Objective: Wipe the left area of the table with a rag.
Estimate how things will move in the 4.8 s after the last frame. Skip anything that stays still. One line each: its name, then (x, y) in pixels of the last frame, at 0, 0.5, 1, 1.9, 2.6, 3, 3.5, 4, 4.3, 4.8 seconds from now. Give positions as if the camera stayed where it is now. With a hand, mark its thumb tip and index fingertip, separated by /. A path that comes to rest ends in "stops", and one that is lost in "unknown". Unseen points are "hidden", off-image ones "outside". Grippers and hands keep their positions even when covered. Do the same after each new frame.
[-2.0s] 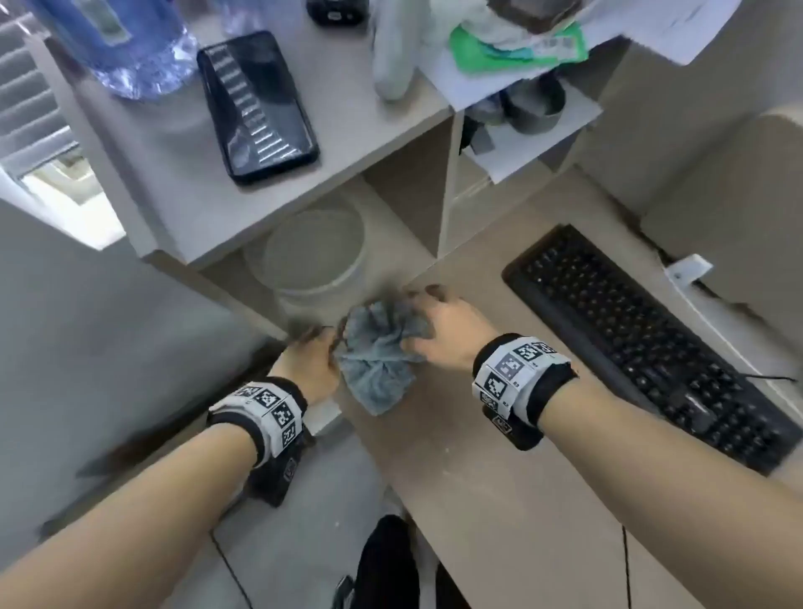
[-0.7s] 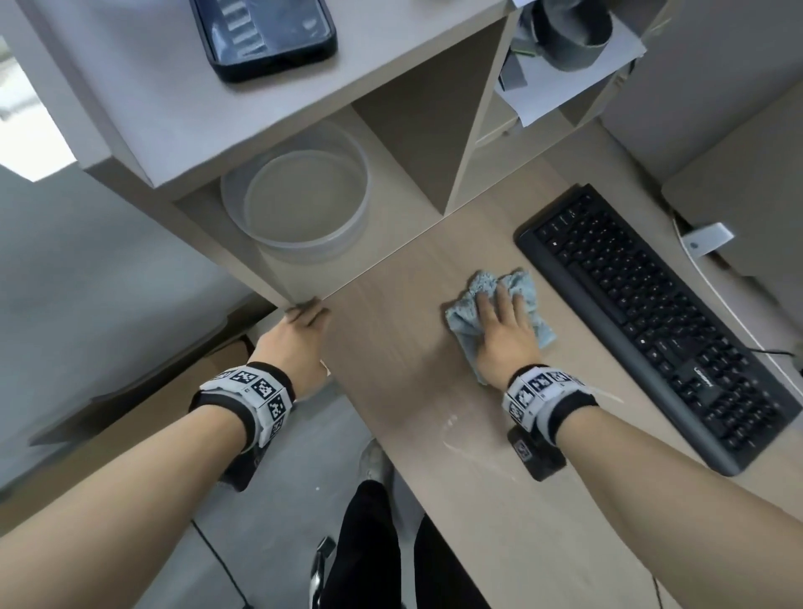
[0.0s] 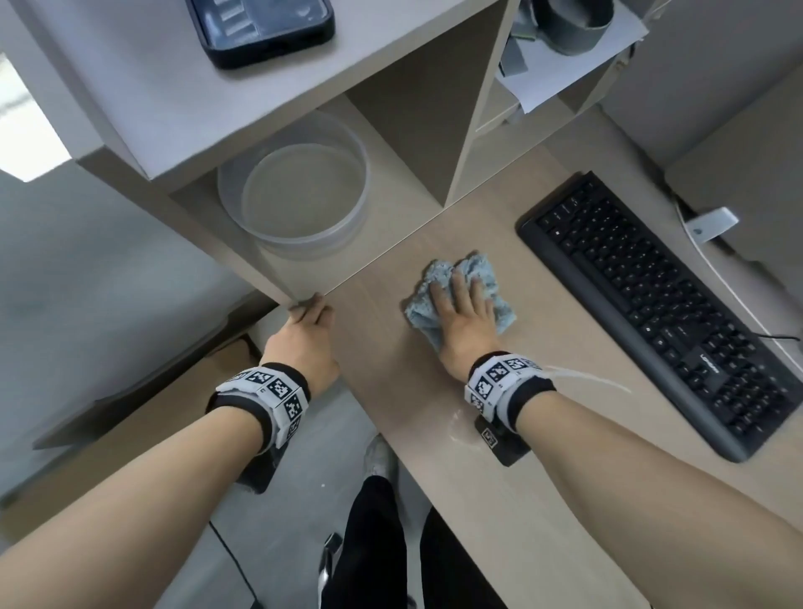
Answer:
light blue rag: (458, 299) (532, 362) (612, 413) (457, 412) (467, 440) (415, 425) (552, 460) (655, 495) (605, 434) (646, 464)
left hand: (322, 355)/(331, 309) (339, 361)/(338, 316) (402, 376)/(412, 326) (384, 374)/(413, 327) (357, 394)/(366, 352) (361, 404)/(365, 351) (433, 448)/(456, 395) (476, 448)/(498, 403) (480, 436)/(493, 397) (520, 422)/(540, 390)
right hand: (423, 328)/(434, 280) (497, 379)/(516, 334) (589, 422)/(615, 380) (463, 445)/(443, 411) (474, 455)/(457, 419) (421, 447)/(406, 407) (561, 475)/(556, 438) (659, 502)/(668, 473) (614, 452)/(617, 410) (648, 493)/(653, 441)

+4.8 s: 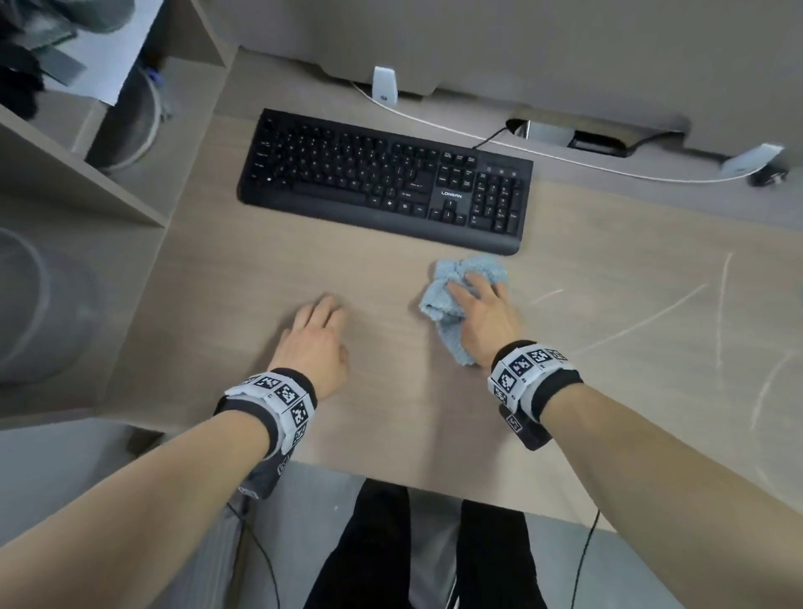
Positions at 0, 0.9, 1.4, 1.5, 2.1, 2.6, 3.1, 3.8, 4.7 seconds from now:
light blue rag: (459, 304) (511, 358) (461, 385) (431, 404) (361, 439) (351, 434) (535, 479) (590, 415) (649, 362)
left hand: (337, 350)/(342, 313) (391, 347)/(404, 306) (365, 354)/(402, 302) (353, 358)/(390, 312) (312, 384)/(351, 344) (313, 385)/(351, 343) (368, 375)/(403, 339) (435, 388)/(460, 371) (508, 328)/(528, 300)
right hand: (473, 323)/(453, 283) (499, 376)/(509, 335) (454, 408)/(470, 362) (430, 429)/(437, 378) (366, 460)/(371, 422) (341, 460)/(357, 423) (539, 487)/(561, 464) (588, 427)/(609, 403) (617, 391)/(640, 353)

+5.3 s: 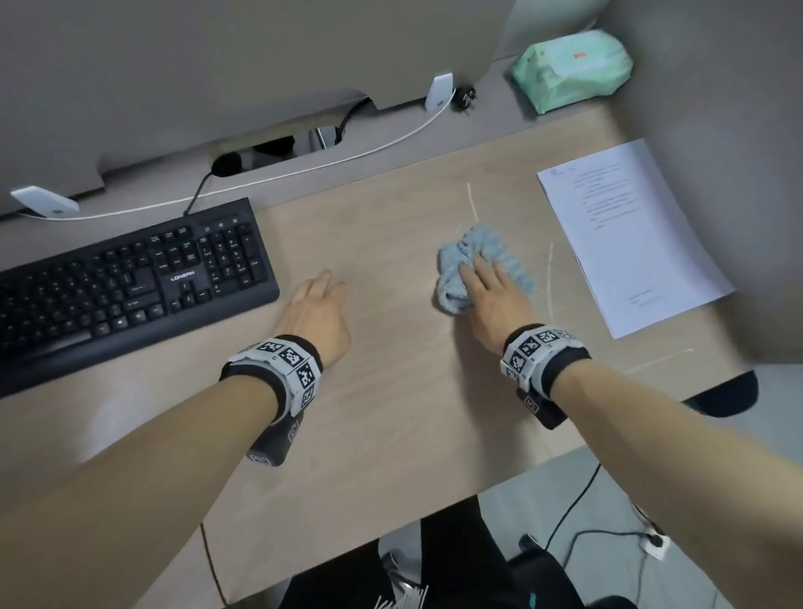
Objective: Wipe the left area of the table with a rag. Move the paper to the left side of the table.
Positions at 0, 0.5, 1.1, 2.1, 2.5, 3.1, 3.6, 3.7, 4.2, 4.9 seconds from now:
light blue rag: (477, 267) (434, 239) (461, 271) (567, 374) (486, 437) (528, 432) (661, 380) (669, 372) stops
printed white paper: (631, 236) (631, 236) (631, 236) (631, 236) (631, 236) (631, 236) (631, 236) (631, 236) (630, 233) (617, 223)
left hand: (333, 319)/(342, 279) (353, 300)/(356, 270) (352, 301)/(355, 275) (412, 333)/(415, 298) (415, 367)/(422, 329) (432, 369)/(424, 331) (445, 343)/(424, 326) (447, 336)/(426, 323) (570, 284)/(570, 289) (586, 266)/(577, 275)
right hand: (478, 310)/(466, 262) (453, 286)/(419, 241) (463, 323)/(443, 274) (531, 405)/(547, 359) (488, 496)/(471, 440) (516, 477)/(510, 428) (642, 394)/(658, 367) (649, 382)/(667, 363) (735, 282)/(724, 309) (706, 285)/(705, 278)

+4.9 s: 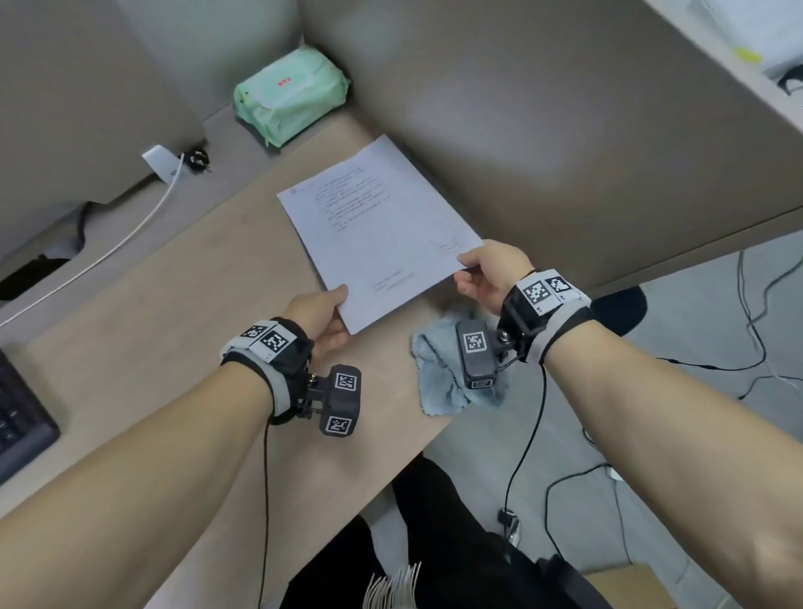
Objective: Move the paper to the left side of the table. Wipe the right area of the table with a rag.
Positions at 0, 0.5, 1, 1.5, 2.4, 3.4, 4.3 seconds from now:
light blue rag: (452, 364) (452, 364) (452, 364) (452, 364) (375, 324) (332, 221) (333, 161)
printed white paper: (378, 231) (134, 336) outside outside (4, 414) stops
left hand: (348, 289)/(351, 298) (99, 421)/(106, 413) outside (54, 470)/(36, 456) (242, 367)/(237, 337) (223, 339)/(216, 317) (220, 316)/(206, 287)
right hand: (463, 266)/(461, 259) (263, 380)/(266, 376) (165, 439)/(169, 440) (259, 397)/(262, 401) (351, 341)/(372, 326) (327, 270)/(314, 223) (333, 208)/(323, 164)

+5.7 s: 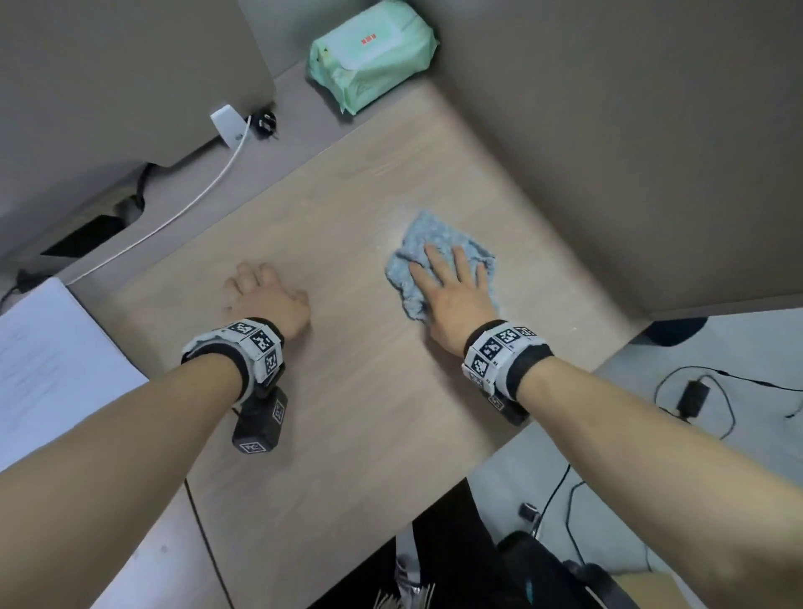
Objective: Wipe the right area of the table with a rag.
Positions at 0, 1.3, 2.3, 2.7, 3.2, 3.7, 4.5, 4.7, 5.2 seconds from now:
light blue rag: (438, 262) (595, 328) (593, 347) (591, 288) (474, 153) (430, 247) (440, 153) (437, 123) (435, 111)
left hand: (298, 292)/(266, 271) (392, 327)/(382, 284) (393, 325)/(380, 287) (384, 318)/(382, 286) (369, 305)/(383, 278) (364, 320)/(374, 274) (363, 173)/(325, 143) (373, 119)/(322, 68) (371, 91)/(335, 39)
right hand: (432, 312)/(418, 260) (565, 358)/(581, 314) (560, 372)/(581, 330) (560, 318)/(579, 273) (458, 197)/(461, 150) (425, 292)/(412, 246) (422, 192)/(419, 151) (423, 160)/(420, 120) (422, 145)/(419, 106)

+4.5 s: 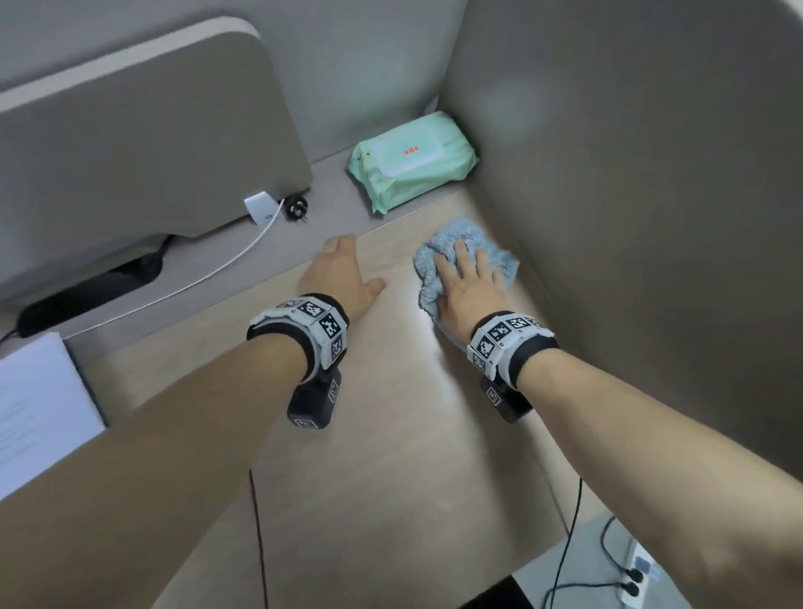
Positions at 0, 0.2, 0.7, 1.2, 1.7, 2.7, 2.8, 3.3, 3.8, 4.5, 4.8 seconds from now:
light blue rag: (463, 264) (465, 233) (464, 220) (450, 200) (409, 186) (466, 233) (467, 235) (467, 234) (454, 251) (306, 300) (346, 257)
green wet wipes pack: (413, 161) (413, 161) (420, 156) (319, 265) (256, 284) (393, 184) (402, 164) (410, 152) stops
left hand: (383, 278)/(350, 240) (402, 226)/(361, 170) (404, 194)/(378, 141) (304, 304)/(278, 257) (242, 327)/(211, 281) (367, 217)/(352, 176) (376, 199)/(362, 159) (369, 204)/(357, 145) (258, 318)/(251, 289) (182, 423)/(178, 402) (179, 420)/(181, 395)
right hand: (438, 299)/(442, 257) (444, 267)/(448, 226) (446, 251)/(449, 211) (429, 224)/(432, 186) (395, 217)/(388, 181) (451, 277)/(449, 233) (452, 275)/(449, 232) (457, 278)/(453, 228) (427, 298)/(434, 254) (302, 360)/(287, 312) (334, 309)/(333, 259)

